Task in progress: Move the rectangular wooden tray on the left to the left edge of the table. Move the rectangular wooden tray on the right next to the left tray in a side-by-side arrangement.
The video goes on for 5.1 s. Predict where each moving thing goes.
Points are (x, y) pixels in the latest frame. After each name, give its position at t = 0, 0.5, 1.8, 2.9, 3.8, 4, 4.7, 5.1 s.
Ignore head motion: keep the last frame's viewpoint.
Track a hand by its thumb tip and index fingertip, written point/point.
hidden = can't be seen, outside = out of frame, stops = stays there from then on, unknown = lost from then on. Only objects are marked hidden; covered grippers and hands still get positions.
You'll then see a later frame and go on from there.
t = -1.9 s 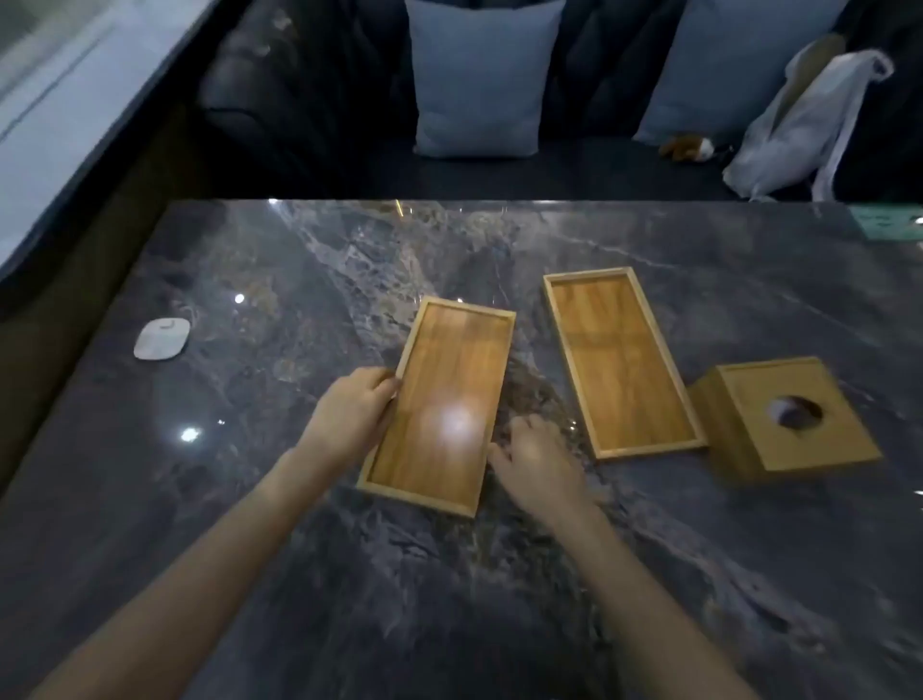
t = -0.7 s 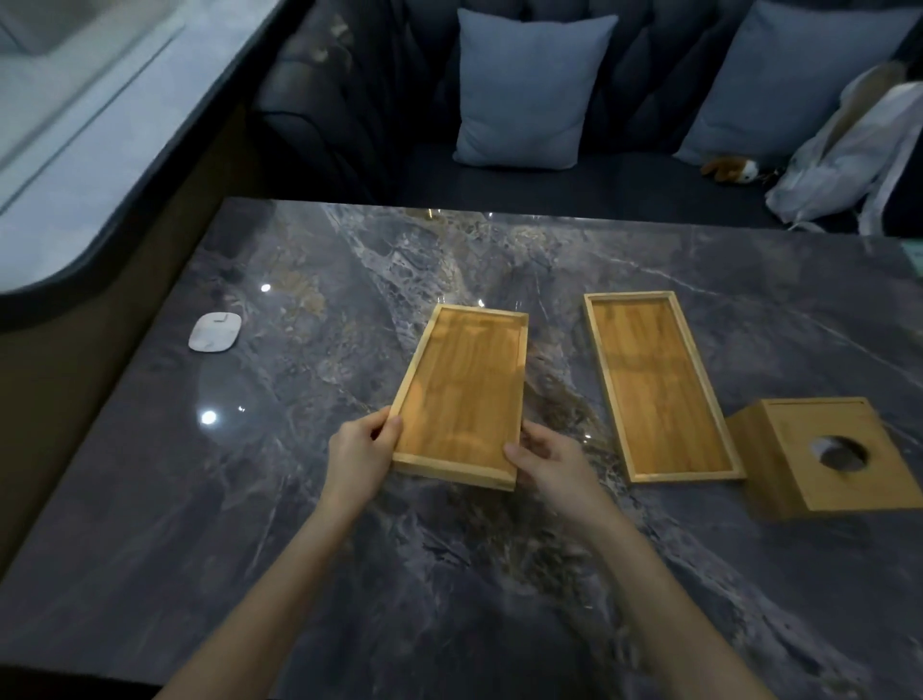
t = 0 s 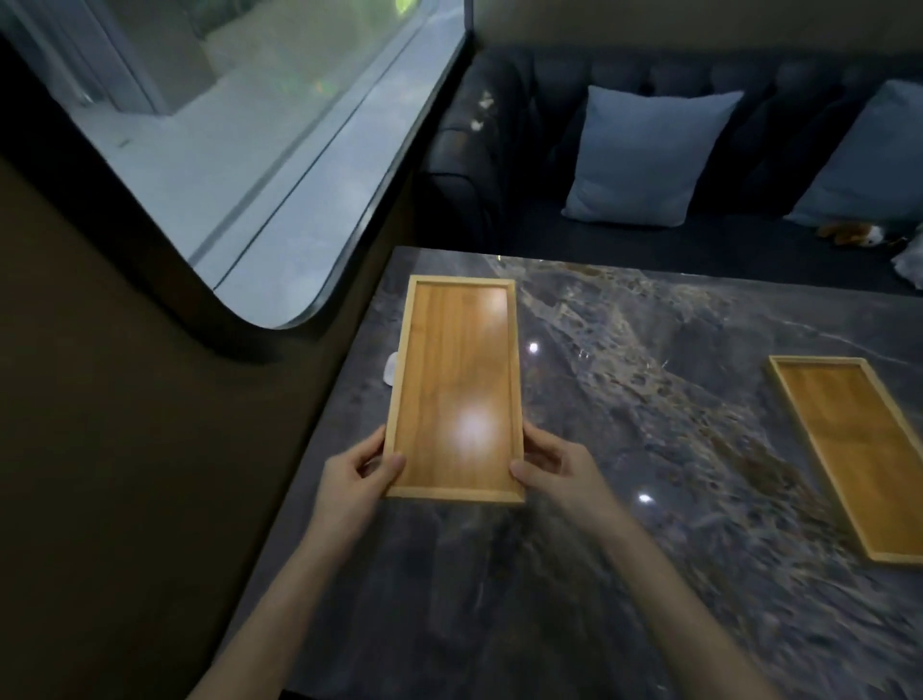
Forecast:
rectangular wooden tray: (457, 385) (391, 426) (377, 430) (374, 412) stops
rectangular wooden tray: (862, 453) (862, 453) (862, 453) (862, 453) (828, 463) (818, 462) (838, 454) (804, 428)
left hand: (401, 452)/(390, 417) (339, 479)/(335, 458) (304, 471)/(306, 445) (512, 385)/(496, 387) (841, 464)/(802, 448) (835, 463)/(801, 453) (876, 474)/(852, 428) (848, 456)/(804, 406)
right hand: (510, 468)/(508, 412) (427, 483)/(428, 448) (390, 488)/(392, 462) (612, 449)/(614, 452) outside outside outside outside

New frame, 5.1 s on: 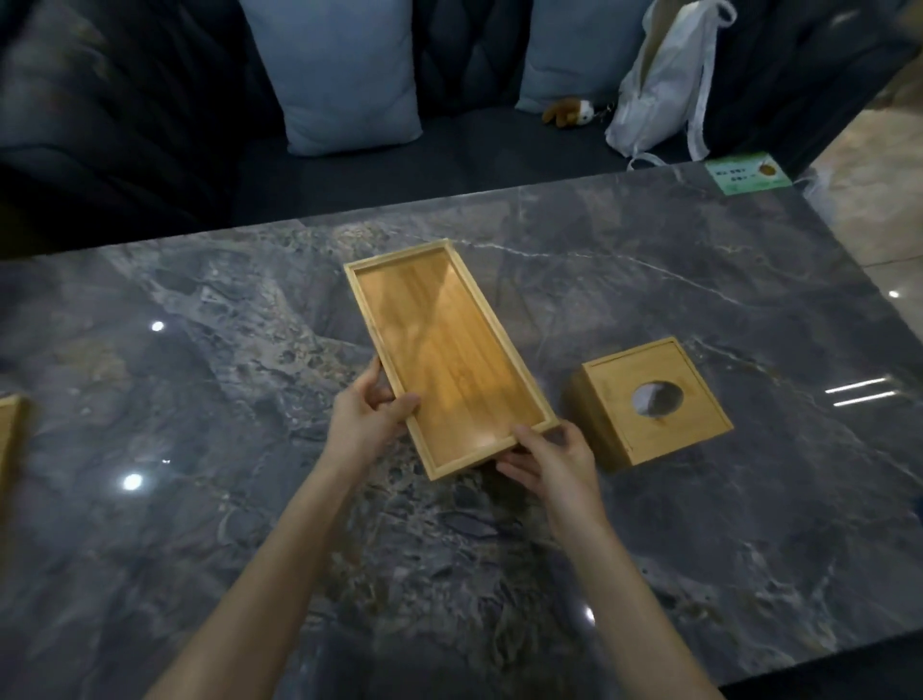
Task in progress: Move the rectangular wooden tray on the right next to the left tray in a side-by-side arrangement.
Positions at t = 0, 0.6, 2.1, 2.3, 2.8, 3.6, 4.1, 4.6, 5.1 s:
rectangular wooden tray: (448, 355) (204, 450) (64, 507) (63, 506) (62, 507) (57, 508) (59, 510) (66, 507) (75, 504)
left hand: (414, 398)/(387, 353) (155, 516)/(127, 454) (1, 563)/outside (1, 569)/outside outside/(3, 530) outside outside outside outside
right hand: (515, 424)/(526, 418) (310, 494)/(308, 464) (136, 562)/(140, 546) (134, 560)/(139, 544) (128, 559)/(134, 542) (103, 573)/(114, 552) (95, 581)/(108, 558) (96, 583)/(108, 563) (93, 589)/(119, 585)

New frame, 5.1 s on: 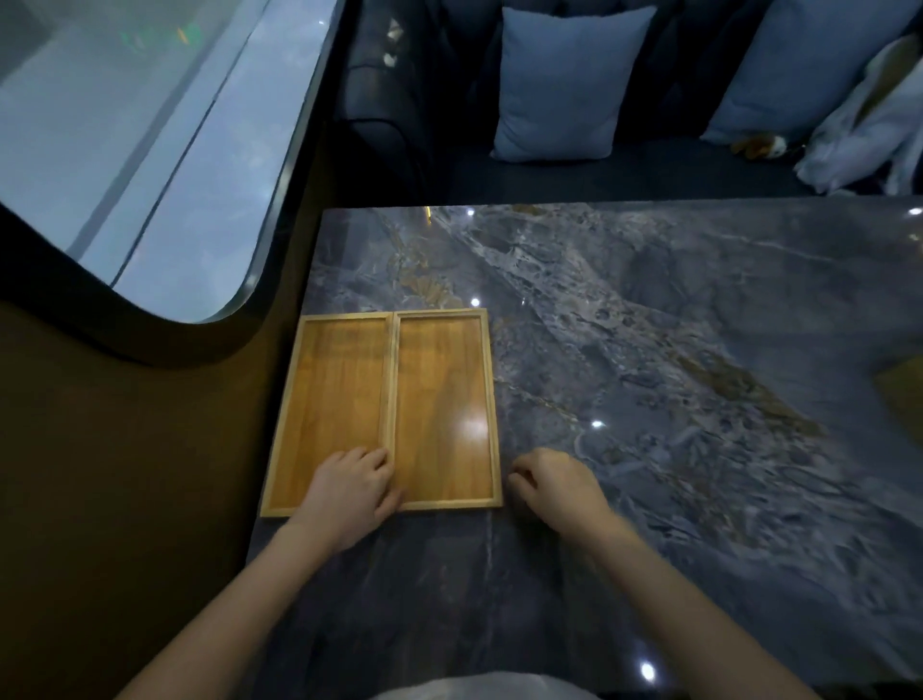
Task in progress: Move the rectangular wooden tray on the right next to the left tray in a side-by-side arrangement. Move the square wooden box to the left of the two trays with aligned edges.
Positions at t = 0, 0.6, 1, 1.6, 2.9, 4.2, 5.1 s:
square wooden tissue box: (906, 397) (906, 397) (906, 397) (912, 403) (504, 399) (288, 612) (265, 602)
left hand: (404, 493)/(391, 476) (763, 365)/(720, 381) outside/(917, 332) outside (436, 382)/(416, 361) (192, 649)/(181, 629) (202, 646)/(218, 625)
right hand: (511, 468)/(515, 472) (877, 424)/(865, 426) outside outside (607, 408)/(592, 427) (338, 595)/(332, 577) (319, 560)/(313, 546)

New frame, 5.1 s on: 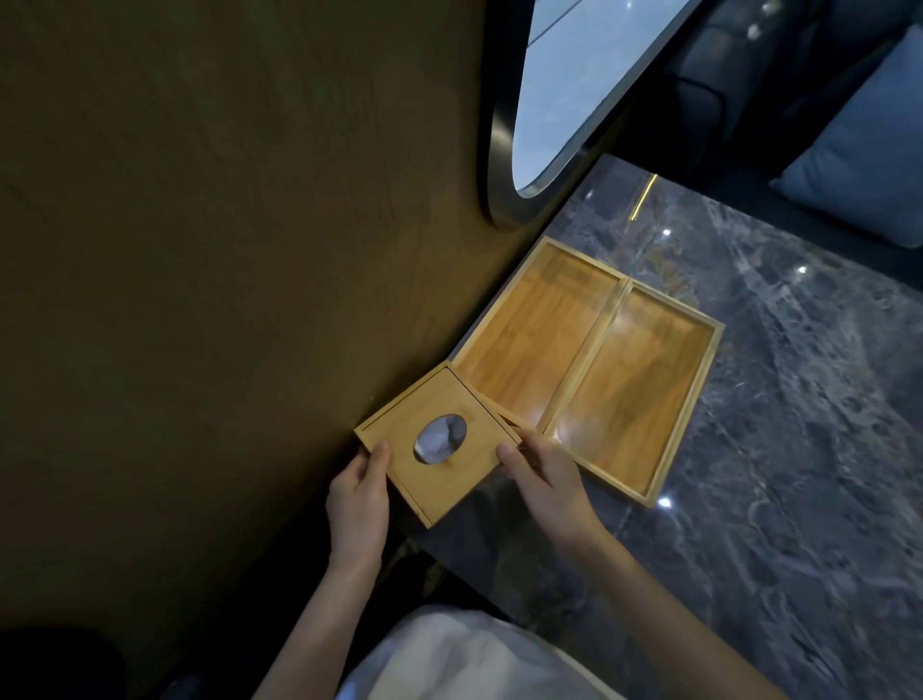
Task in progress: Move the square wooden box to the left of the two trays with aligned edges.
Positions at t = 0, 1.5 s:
left hand: (385, 441)/(393, 435) (451, 389)/(441, 423)
right hand: (498, 442)/(490, 429) (583, 337)/(572, 318)

